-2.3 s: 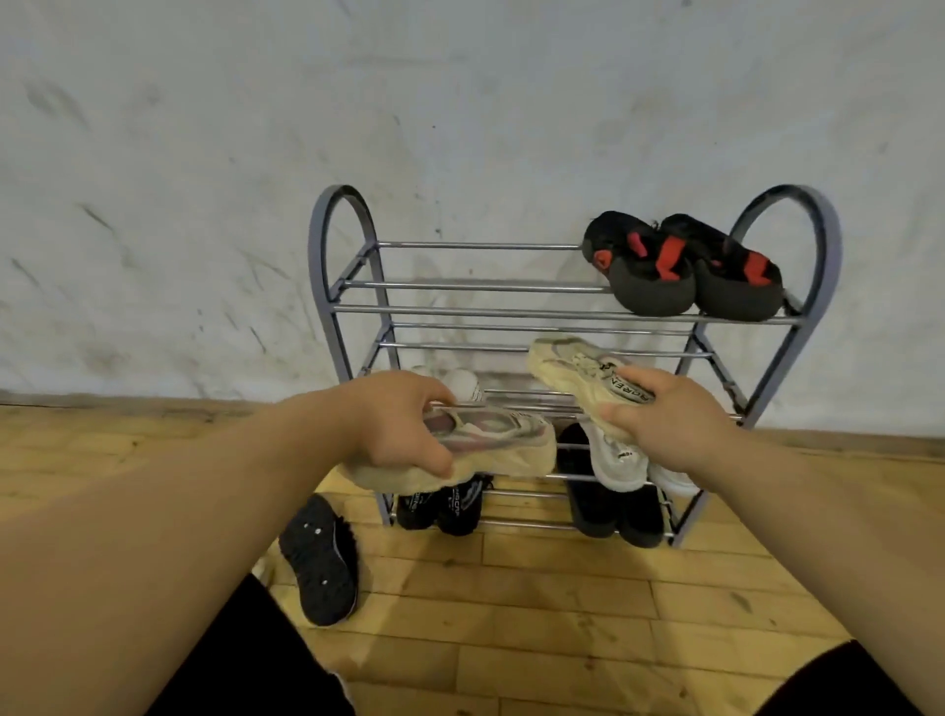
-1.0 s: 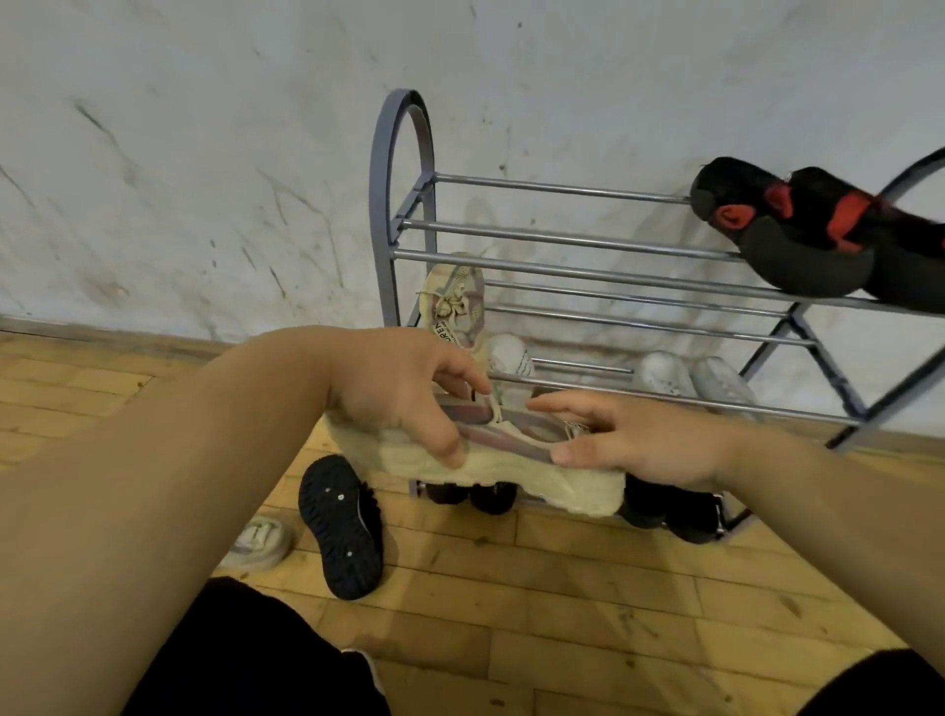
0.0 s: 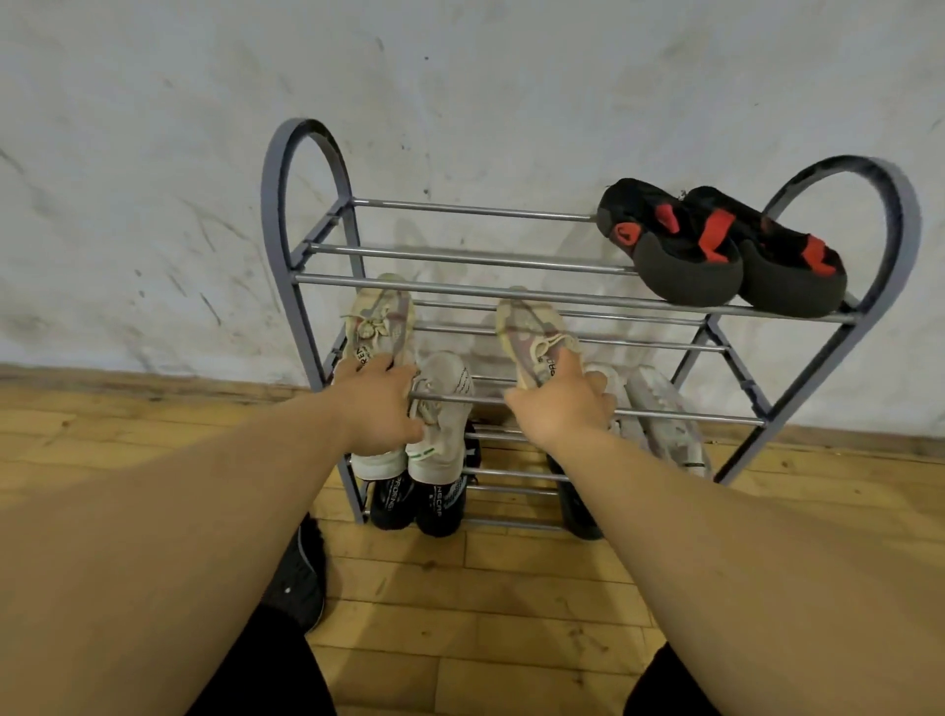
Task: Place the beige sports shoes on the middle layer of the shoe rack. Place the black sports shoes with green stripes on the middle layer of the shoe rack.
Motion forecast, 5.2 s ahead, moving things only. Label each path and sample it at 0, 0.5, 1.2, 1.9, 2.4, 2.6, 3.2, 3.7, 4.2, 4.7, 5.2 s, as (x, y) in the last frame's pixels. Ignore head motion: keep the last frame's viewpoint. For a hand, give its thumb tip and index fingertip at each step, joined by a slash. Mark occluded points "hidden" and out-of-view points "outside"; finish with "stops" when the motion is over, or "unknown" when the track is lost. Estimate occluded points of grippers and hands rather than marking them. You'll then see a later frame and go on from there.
beige sports shoe: (537, 347) (440, 339) (443, 325) stops
black sports shoe with green stripes: (300, 576) (300, 576) (300, 576) (248, 553) outside outside outside (901, 440) outside outside outside
left hand: (427, 423)/(411, 358) (385, 428)/(387, 357) (246, 533)/(267, 473) (247, 583)/(236, 559) outside outside outside outside outside outside outside
right hand: (513, 385)/(558, 351) (414, 385)/(444, 346) (332, 583)/(350, 542) (279, 579)/(293, 539) (49, 515)/(96, 455) outside outside outside outside unknown

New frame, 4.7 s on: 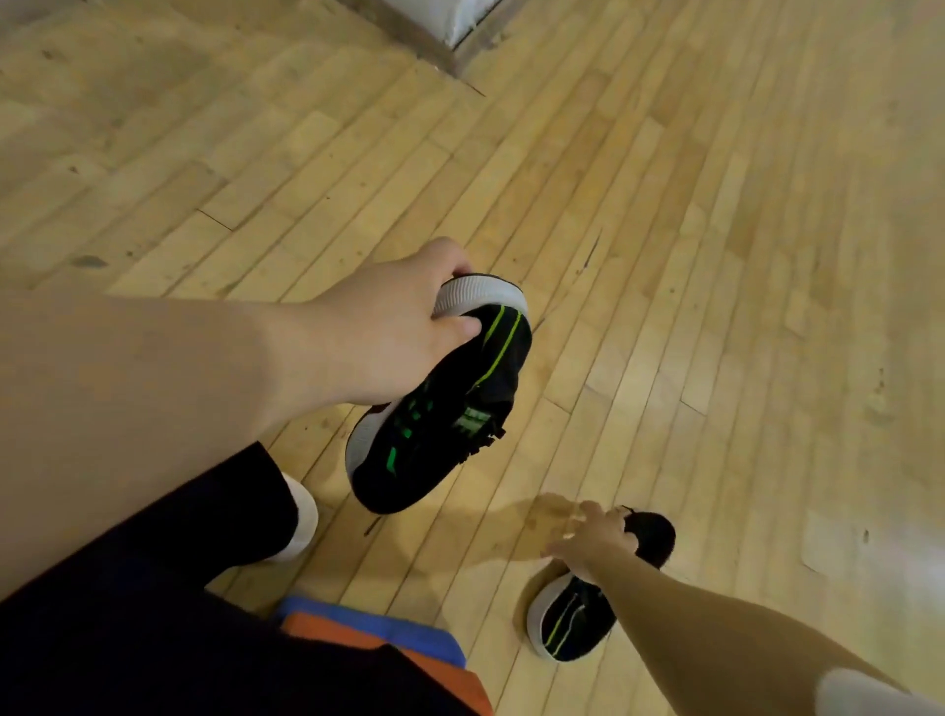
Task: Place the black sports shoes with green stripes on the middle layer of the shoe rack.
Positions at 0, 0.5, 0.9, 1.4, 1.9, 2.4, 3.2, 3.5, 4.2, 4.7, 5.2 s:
black sports shoe with green stripes: (440, 396) (420, 402) (362, 363) (200, 270) hidden hidden hidden hidden hidden hidden hidden
black sports shoe with green stripes: (598, 588) (608, 590) (473, 483) (389, 440) outside hidden hidden hidden hidden hidden hidden
left hand: (474, 312)/(471, 274) (458, 323)/(459, 280) (398, 271)/(390, 232) (229, 139)/(212, 97) unknown
right hand: (548, 542)/(581, 507) (574, 570)/(575, 528) (458, 462)/(483, 406) (374, 414)/(383, 324) unknown

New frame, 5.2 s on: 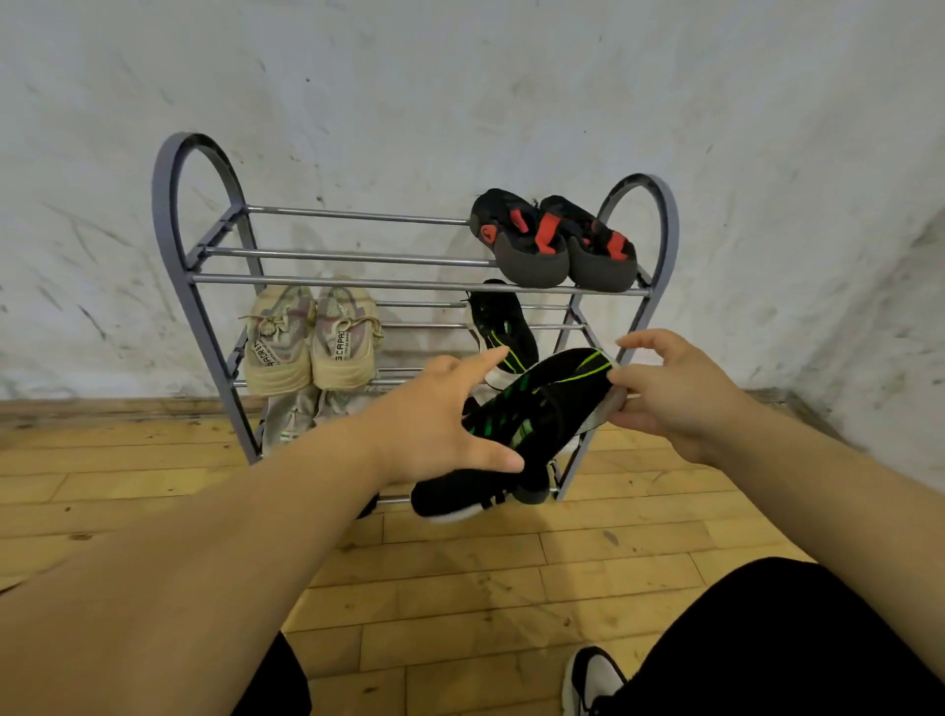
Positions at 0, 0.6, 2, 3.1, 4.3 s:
black sports shoe with green stripes: (517, 431) (525, 420) (647, 369) (559, 333) (568, 331)
left hand: (524, 464)/(511, 342) (523, 448)/(540, 353) (550, 400)/(523, 315) (497, 372)/(508, 352) (513, 384)/(508, 329)
right hand: (611, 377)/(610, 346) (634, 383)/(619, 351) (695, 395)/(689, 353) (563, 355)/(580, 331) (554, 425)/(573, 370)

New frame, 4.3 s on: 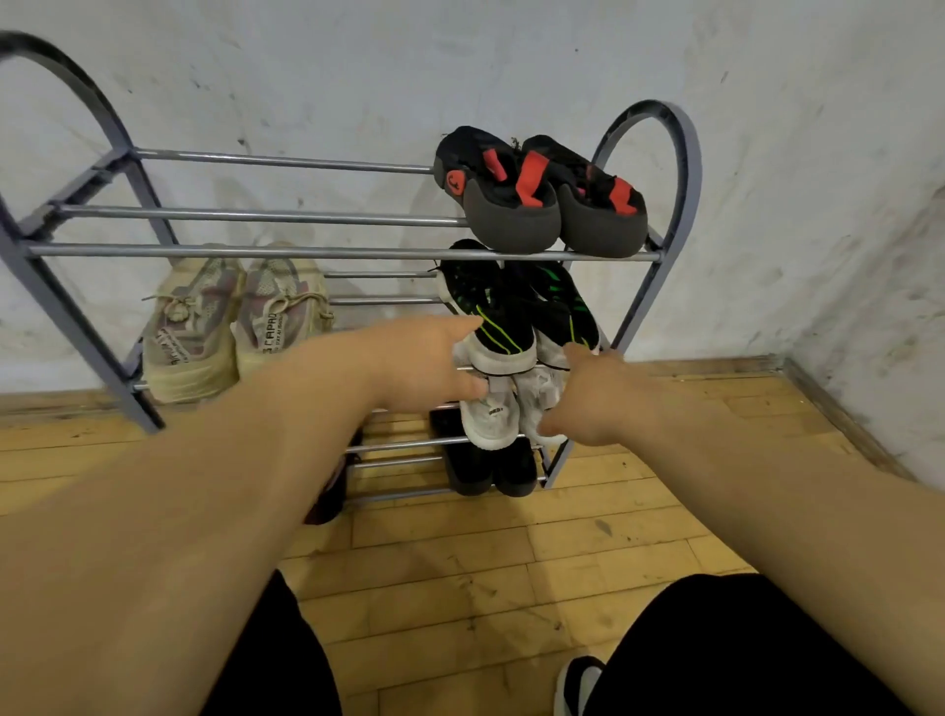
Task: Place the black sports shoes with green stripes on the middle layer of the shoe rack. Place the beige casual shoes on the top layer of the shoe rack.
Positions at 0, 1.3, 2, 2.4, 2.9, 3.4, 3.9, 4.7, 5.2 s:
black sports shoe with green stripes: (487, 306) hidden hidden hidden hidden hidden hidden hidden (470, 316)
beige casual shoe: hidden outside outside outside outside outside outside outside (268, 195)
beige casual shoe: hidden outside outside (30, 556) (41, 547) (32, 568) outside (298, 247) (440, 194)
left hand: (489, 381)/(482, 308) outside outside outside outside/(35, 686) outside outside outside (327, 225)/(249, 185)
right hand: (541, 426)/(564, 354) outside outside outside/(31, 481) (11, 581)/(63, 475) (2, 603)/(32, 503) outside (316, 351)/(418, 198) (438, 257)/(520, 178)

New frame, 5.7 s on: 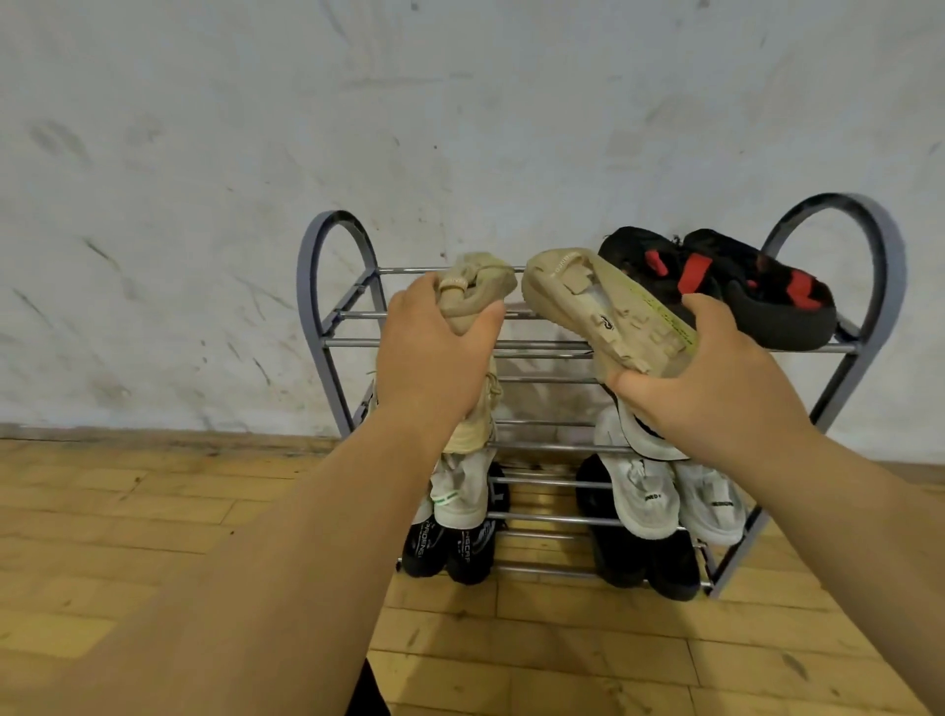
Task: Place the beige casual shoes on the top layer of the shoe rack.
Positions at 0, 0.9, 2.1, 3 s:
beige casual shoe: (608, 314) (600, 395) (397, 259) (374, 289)
left hand: (499, 303)/(456, 285) (529, 460)/(562, 323) (413, 286)/(365, 274) (384, 325)/(364, 282)
right hand: (604, 368)/(681, 296) (659, 473)/(638, 307) (478, 360)/(489, 291) (427, 334)/(449, 271)

